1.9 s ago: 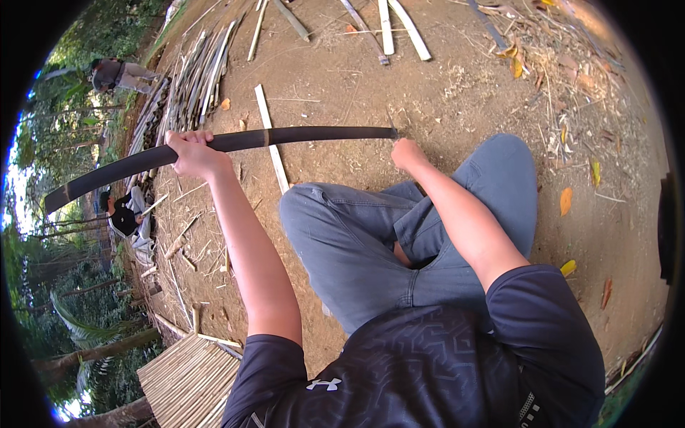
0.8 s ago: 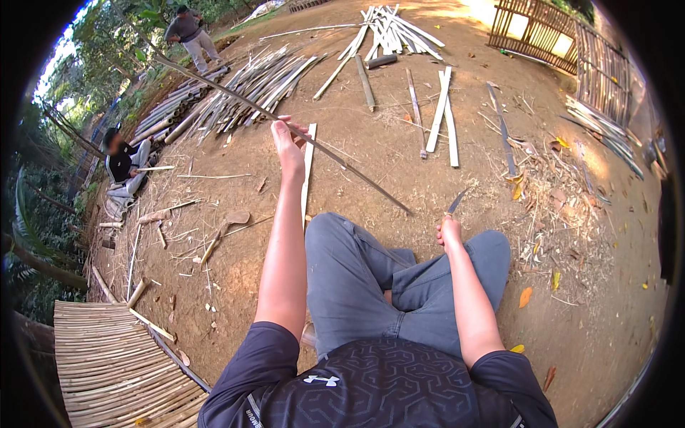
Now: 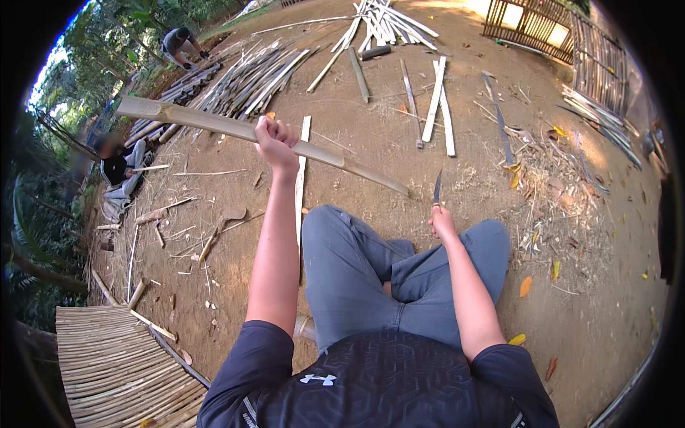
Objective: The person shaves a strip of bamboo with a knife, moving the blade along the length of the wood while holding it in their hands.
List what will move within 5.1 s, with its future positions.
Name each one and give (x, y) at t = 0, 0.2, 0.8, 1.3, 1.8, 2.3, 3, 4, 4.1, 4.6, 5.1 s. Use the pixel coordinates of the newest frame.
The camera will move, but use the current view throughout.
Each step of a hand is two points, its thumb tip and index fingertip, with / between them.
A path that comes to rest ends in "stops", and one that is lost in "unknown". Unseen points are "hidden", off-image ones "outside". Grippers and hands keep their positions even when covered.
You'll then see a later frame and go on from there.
long split bamboo strip: (300, 148) (299, 152) (315, 186) (314, 192) (317, 187) (316, 189) (321, 179) stops
yellow-handled knife: (437, 196) (437, 196) (420, 191) (373, 205) (379, 200) (369, 206) (384, 199) (387, 193) (379, 200) (390, 200) (399, 197)
left hand: (261, 118)/(272, 135) (257, 122)/(269, 138) (273, 168)/(287, 177) (273, 176)/(285, 185) (275, 170)/(288, 179) (275, 172)/(286, 181) (279, 159)/(291, 170) stops
right hand: (436, 206)/(432, 214) (435, 206)/(431, 215) (428, 204)/(430, 200) (385, 215)/(391, 213) (386, 213)/(392, 210) (382, 221)/(389, 219) (393, 212)/(401, 206) (393, 202)/(400, 205) (391, 205)/(399, 207) (401, 208)/(408, 210) (410, 208)/(417, 209)

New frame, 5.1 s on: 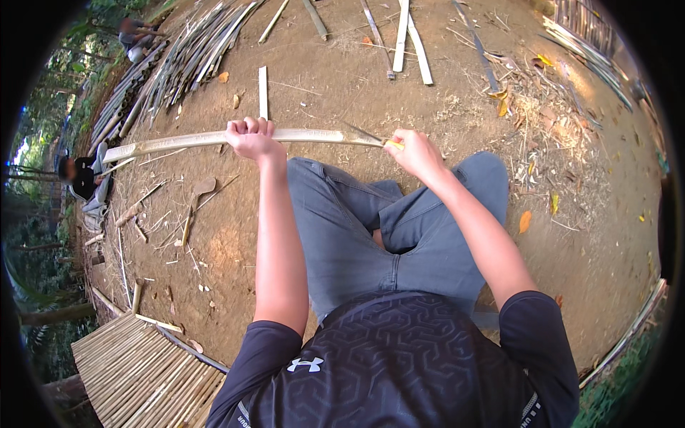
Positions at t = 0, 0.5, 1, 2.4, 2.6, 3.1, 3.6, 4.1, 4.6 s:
yellow-handled knife: (375, 137) (382, 139) (382, 140) (376, 141) (367, 135) (361, 140) (376, 140) (381, 138) (382, 137)
right hand: (388, 147)/(397, 148) (399, 149)/(406, 150) (396, 152)/(403, 155) (379, 151)/(385, 149) (381, 149)/(388, 150) (378, 154)/(383, 153) (384, 151)/(390, 149) (396, 147)/(404, 149) (393, 149)/(398, 150)

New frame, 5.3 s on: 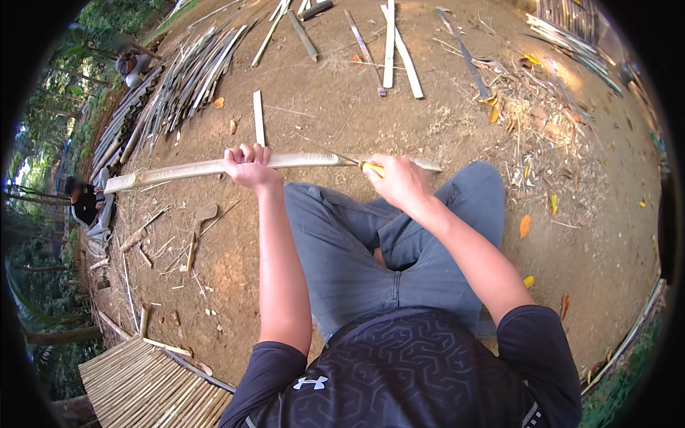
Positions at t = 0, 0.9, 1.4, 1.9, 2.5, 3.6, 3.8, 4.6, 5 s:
long split bamboo strip: (276, 160) (276, 162) (277, 157) (279, 155) (284, 148) (281, 154) stops
yellow-handled knife: (354, 162) (357, 162) (350, 155) (332, 144) (344, 142) (352, 148) (348, 148) (342, 149) (335, 151)
left hand: (227, 151)/(240, 159) (228, 153)/(240, 161) (228, 147)/(241, 155) (229, 142)/(243, 151) stops
right hand: (372, 169)/(377, 168) (375, 172)/(381, 170) (367, 163)/(372, 162) (358, 147)/(366, 150) (361, 146)/(372, 146) (366, 154)/(375, 154) (367, 155)/(376, 156) (363, 157)/(374, 157) (358, 160)/(367, 160)

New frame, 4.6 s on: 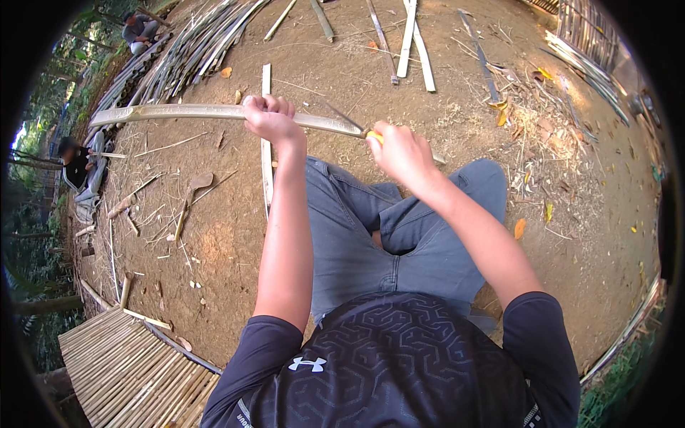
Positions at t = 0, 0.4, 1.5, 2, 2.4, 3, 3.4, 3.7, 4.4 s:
long split bamboo strip: (300, 120) (295, 120) (299, 118) (290, 126) (294, 123) (298, 119) (300, 116) (246, 96) (246, 93)
yellow-handled knife: (356, 125) (350, 126) (365, 134) (353, 139) (360, 138) (374, 136) (361, 111) (365, 115) (371, 88)
left hand: (248, 98)/(262, 108) (245, 99)/(258, 110) (247, 97)/(260, 107) (239, 110)/(252, 120) (245, 104)/(257, 115) (247, 100)/(258, 110) (248, 93)/(263, 104) (259, 82)/(272, 97) (262, 81)/(274, 95)
right hand: (377, 136)/(387, 138) (372, 138)/(380, 140) (381, 149)/(389, 147) (365, 152)/(373, 151) (379, 147)/(384, 146) (388, 149)/(394, 148) (382, 124)/(389, 125) (387, 124)/(395, 126) (391, 118)/(401, 116)

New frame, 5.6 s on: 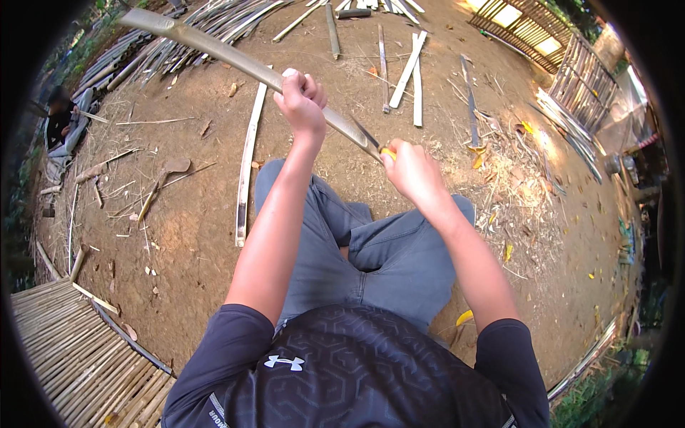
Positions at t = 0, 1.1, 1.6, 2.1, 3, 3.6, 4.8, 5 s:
long split bamboo strip: (272, 78) (267, 87) (265, 90) (262, 92) (267, 88) (263, 93) (302, 124) (302, 122)
yellow-handled knife: (374, 141) (373, 147) (370, 126) (376, 118) (376, 150) (373, 154) (397, 169) (401, 171)
right hand: (387, 152)/(394, 152) (386, 147)/(393, 146) (385, 143)/(393, 147) (387, 148)/(395, 150) (389, 155)/(395, 153) (385, 161)/(391, 161) (398, 175)/(401, 176) (406, 181)/(411, 181)

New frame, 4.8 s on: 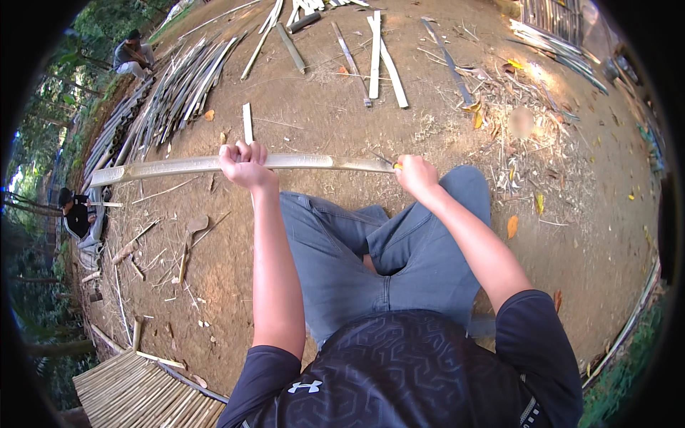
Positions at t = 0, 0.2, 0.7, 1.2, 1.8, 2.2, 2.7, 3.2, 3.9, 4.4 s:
long split bamboo strip: (272, 160) (271, 159) (269, 160) (254, 157) (239, 159) (235, 142) stops
yellow-handled knife: (389, 162) (395, 161) (409, 163) (404, 134) (361, 154) (369, 164) (354, 161) (355, 162) (371, 163) (370, 162)
left hand: (222, 148)/(235, 161) (224, 145)/(237, 158) (223, 147)/(232, 158) (203, 148)/(215, 160) (185, 147)/(194, 161) (180, 125)/(187, 139) (179, 119)/(185, 133) (175, 122)/(182, 135) stops
right hand: (392, 167)/(396, 167) (404, 168)/(409, 167) (420, 163)/(423, 163) (419, 151)/(429, 147) (367, 163)/(371, 172) (372, 163)/(376, 171) (366, 163)/(370, 171) (364, 165)/(367, 173) (370, 168)/(375, 174) (372, 170)/(378, 175)

